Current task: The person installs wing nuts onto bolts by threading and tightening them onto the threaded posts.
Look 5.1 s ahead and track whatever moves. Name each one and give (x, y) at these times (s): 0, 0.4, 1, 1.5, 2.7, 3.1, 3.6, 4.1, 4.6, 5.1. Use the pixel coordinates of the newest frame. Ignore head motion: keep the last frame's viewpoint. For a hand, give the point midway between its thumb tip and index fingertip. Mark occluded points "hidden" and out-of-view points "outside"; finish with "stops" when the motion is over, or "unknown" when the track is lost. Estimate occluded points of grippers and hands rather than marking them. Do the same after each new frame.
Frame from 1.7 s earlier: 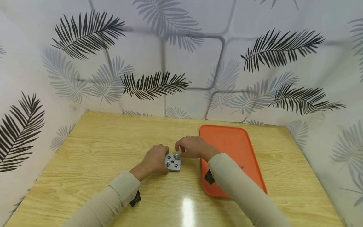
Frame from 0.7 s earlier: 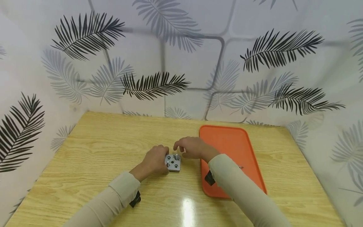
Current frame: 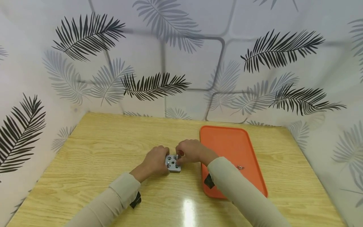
right hand: (180, 157) (179, 152) (179, 157) (182, 150) (179, 156) (179, 157) (180, 157) (180, 154) (213, 151) (237, 160)

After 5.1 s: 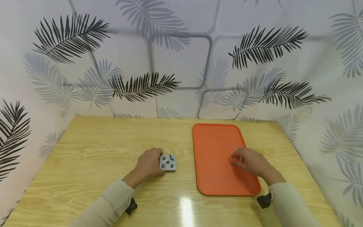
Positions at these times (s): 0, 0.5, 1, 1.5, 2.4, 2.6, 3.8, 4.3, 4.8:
small silver wing nut: (233, 163) (232, 163) (232, 164) (232, 164) (200, 161) (187, 160) (163, 166) stops
right hand: (229, 157) (229, 161) (229, 161) (228, 161) (198, 158) (188, 158) (164, 161) stops

